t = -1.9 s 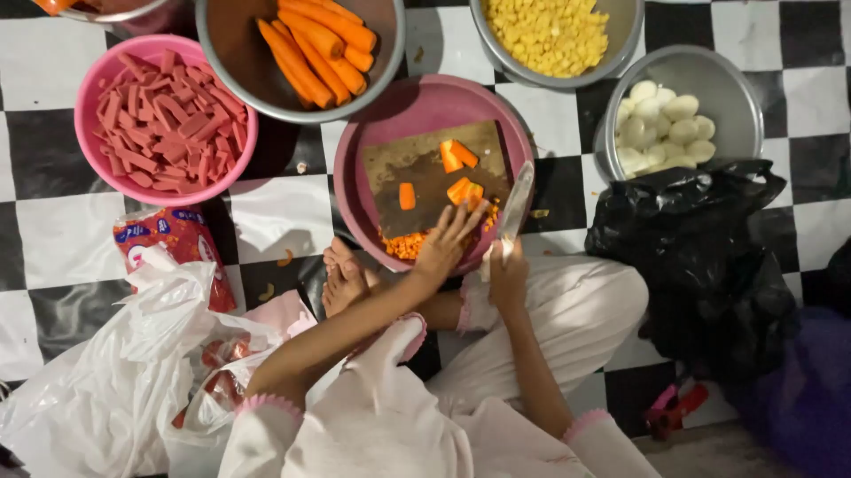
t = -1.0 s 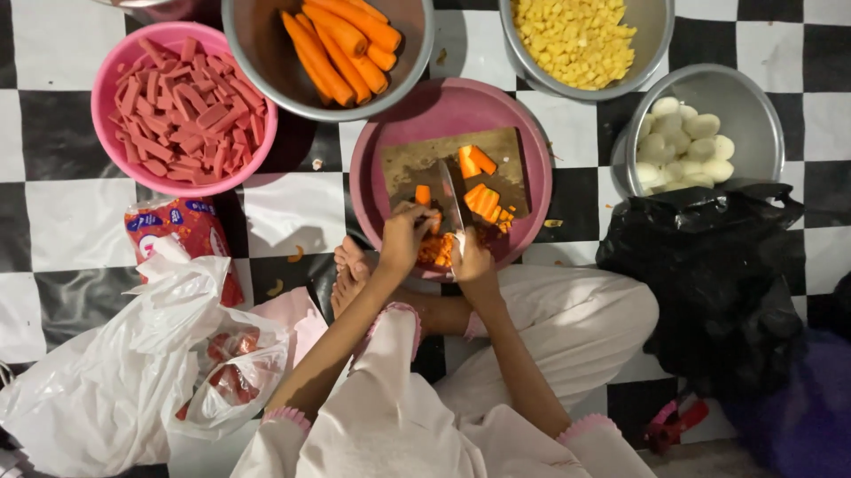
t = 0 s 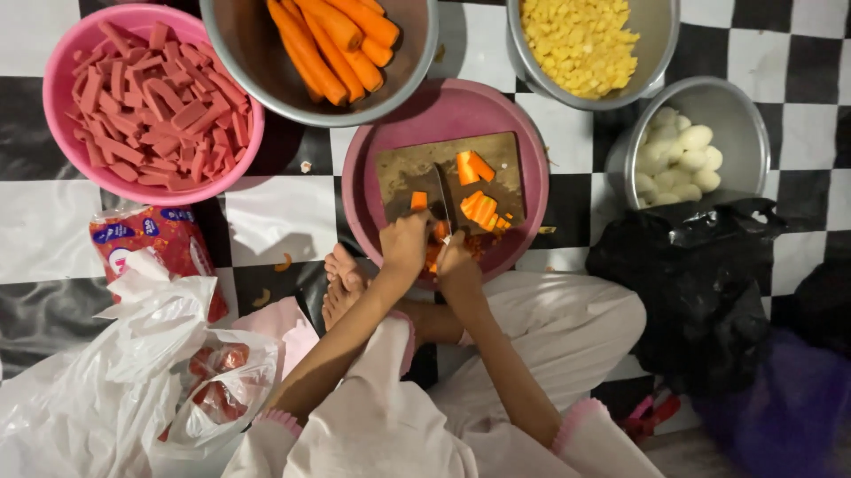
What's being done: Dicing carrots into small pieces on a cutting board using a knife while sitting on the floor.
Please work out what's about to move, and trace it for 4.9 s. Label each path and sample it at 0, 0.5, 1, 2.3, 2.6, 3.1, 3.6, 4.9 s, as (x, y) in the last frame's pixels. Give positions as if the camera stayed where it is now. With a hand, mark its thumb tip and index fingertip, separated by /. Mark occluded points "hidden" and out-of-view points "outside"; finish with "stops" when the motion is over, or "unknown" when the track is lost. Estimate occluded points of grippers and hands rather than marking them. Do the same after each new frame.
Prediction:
short carrot chunk: (419, 200) (419, 200) (419, 200) (419, 200) (419, 200) (419, 203) (425, 219) (424, 222)
left hand: (426, 227)/(428, 228) (427, 221)/(425, 222) (433, 224)/(430, 220) (432, 224)/(432, 224) (432, 225)/(430, 225) (418, 212)/(418, 193) (415, 218)/(416, 216) (418, 218)/(424, 211)
right hand: (445, 250)/(461, 239) (445, 248)/(457, 235) (440, 243)/(453, 231) (452, 249)/(464, 230) (448, 245)/(463, 236) (445, 245)/(463, 231) (433, 246)/(447, 235) (440, 233)/(454, 221)

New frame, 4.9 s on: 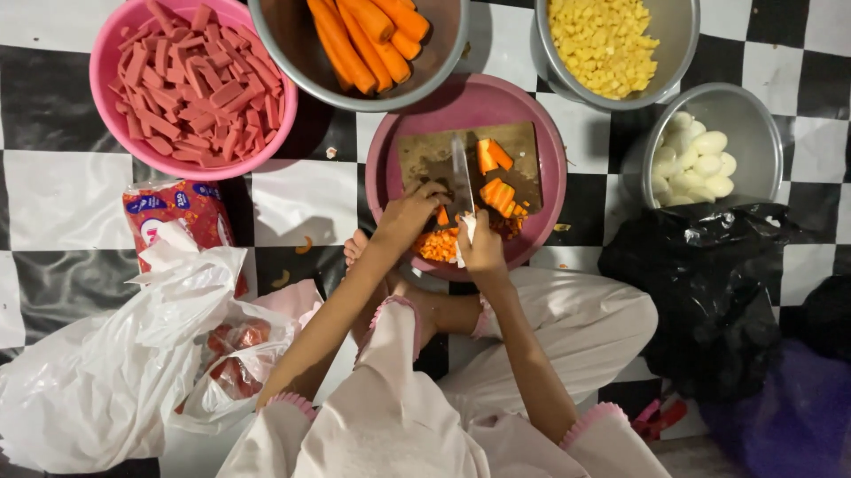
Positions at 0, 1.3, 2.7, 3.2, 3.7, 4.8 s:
kitchen knife with white handle: (464, 183) (466, 193) (446, 196) (445, 195) (482, 215) (565, 234)
left hand: (438, 210)/(443, 203) (437, 218)/(434, 211) (422, 211)/(427, 219) (423, 217)/(430, 219) (450, 209)/(456, 187) (505, 204)/(496, 179)
right hand: (459, 226)/(473, 215) (465, 241)/(476, 224) (446, 247)/(463, 223) (444, 242)/(460, 225) (479, 256)/(481, 243) (545, 261)/(547, 262)

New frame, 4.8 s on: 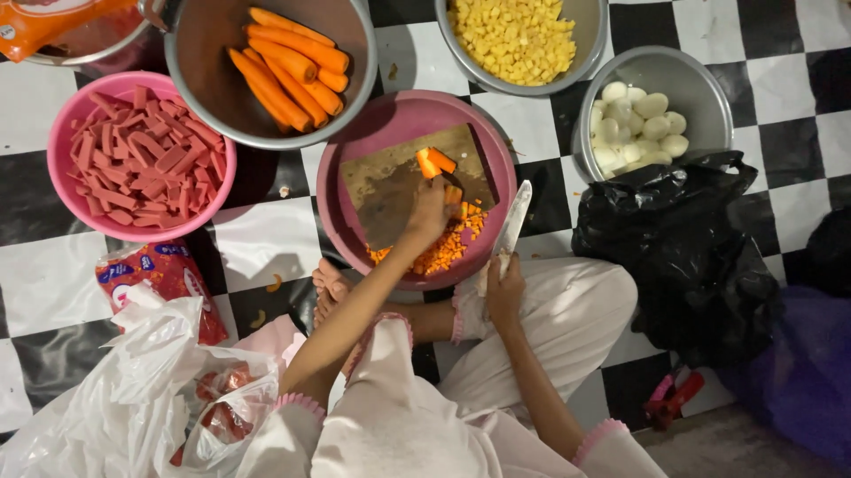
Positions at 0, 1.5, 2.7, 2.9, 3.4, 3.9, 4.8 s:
kitchen knife with white handle: (512, 226) (421, 206) (416, 188) (414, 198) (410, 190) (411, 194) (402, 194)
bunch of carrot slices: (452, 198) (406, 209) (408, 204) (412, 202) (414, 202) (418, 200) (428, 199)
left hand: (457, 208)/(445, 187) (401, 214)/(397, 205) (405, 209)/(398, 209) (406, 212)/(400, 207) stops
right hand: (496, 256)/(501, 257) (420, 248)/(431, 232) (422, 234)/(433, 219) (421, 239)/(430, 225) stops

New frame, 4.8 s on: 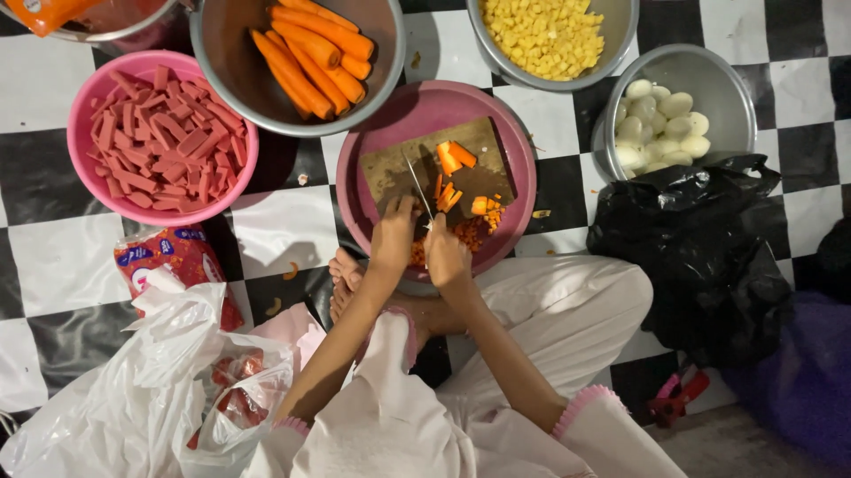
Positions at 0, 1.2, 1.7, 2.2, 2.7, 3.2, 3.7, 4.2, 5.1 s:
kitchen knife with white handle: (419, 190) (432, 199) (507, 252) (503, 252) (499, 250) (460, 228) (448, 228) stops
bunch of carrot slices: (445, 197) (439, 199) (434, 218) (430, 218) (428, 239) (425, 234) (426, 227) stops
left hand: (419, 214)/(412, 207) (424, 210)/(415, 201) (457, 231)/(418, 202) (435, 227)/(425, 209) (413, 250)/(424, 230) (419, 256)/(420, 218) (415, 251)/(410, 219) (427, 246)/(433, 221) (417, 242)/(419, 213)
right hand: (433, 236)/(441, 219) (437, 242)/(446, 225) (496, 291)/(510, 282) (496, 286)/(504, 282) (498, 287)/(503, 289) (462, 283)/(459, 268) (447, 273)/(456, 261) (448, 267)/(461, 252) (447, 266)/(461, 252)

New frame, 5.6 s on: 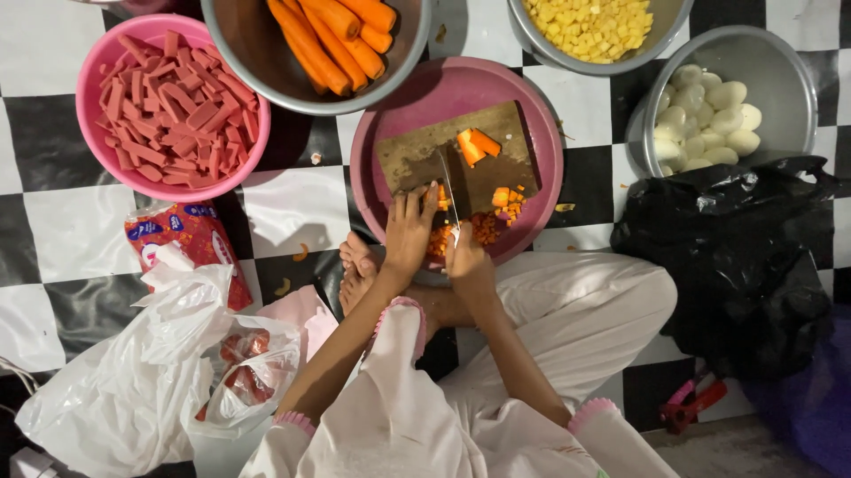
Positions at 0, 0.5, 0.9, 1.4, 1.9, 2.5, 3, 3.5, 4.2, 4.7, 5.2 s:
kitchen knife with white handle: (449, 193) (450, 188) (456, 191) (454, 184) (449, 185) (449, 187) (450, 185) (444, 180) (441, 179) (439, 174) (434, 183)
left hand: (426, 206)/(439, 183) (429, 207)/(440, 186) (432, 210)/(445, 186) (433, 210)/(442, 190) (434, 208)/(440, 188) (433, 207)/(438, 195) (437, 204)/(442, 206) (437, 204)/(437, 201) (436, 204)/(436, 202) (436, 205)/(431, 188) (433, 207)/(428, 200)

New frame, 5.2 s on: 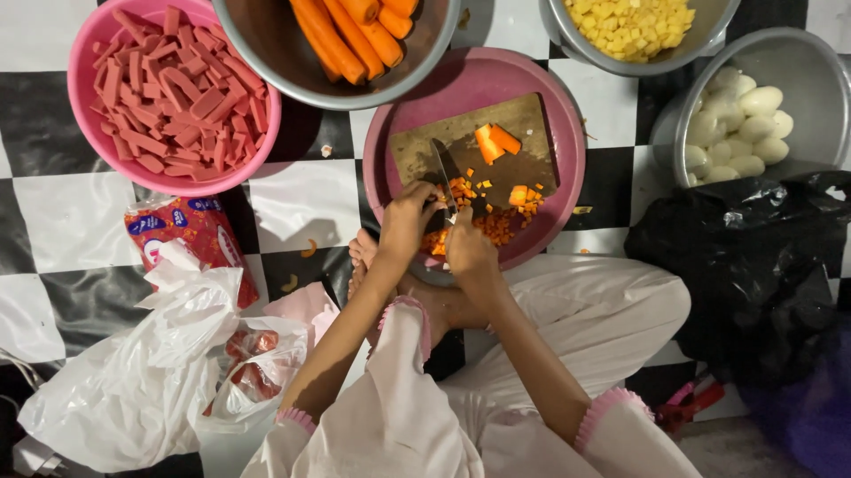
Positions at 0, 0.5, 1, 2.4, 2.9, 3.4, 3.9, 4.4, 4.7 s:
kitchen knife with white handle: (445, 179) (439, 177) (522, 199) (560, 199) (470, 180) (480, 175) (463, 174) stops
bunch of carrot slices: (444, 197) (456, 193) (467, 195) hidden hidden hidden hidden hidden hidden
thin carrot strip: hidden hidden hidden (486, 202) (459, 201) (461, 195) (456, 197) stops
left hand: (445, 206)/(440, 198) (440, 203)/(441, 199) (476, 200)/(466, 162) (485, 207)/(488, 197) (453, 206)/(450, 205) (455, 200)/(449, 199) stops
right hand: (457, 232)/(467, 216) (447, 227)/(462, 211) (497, 248)/(523, 234) (527, 240)/(547, 234) (469, 231)/(481, 214) (473, 222)/(488, 204) (470, 224)/(482, 208) stops

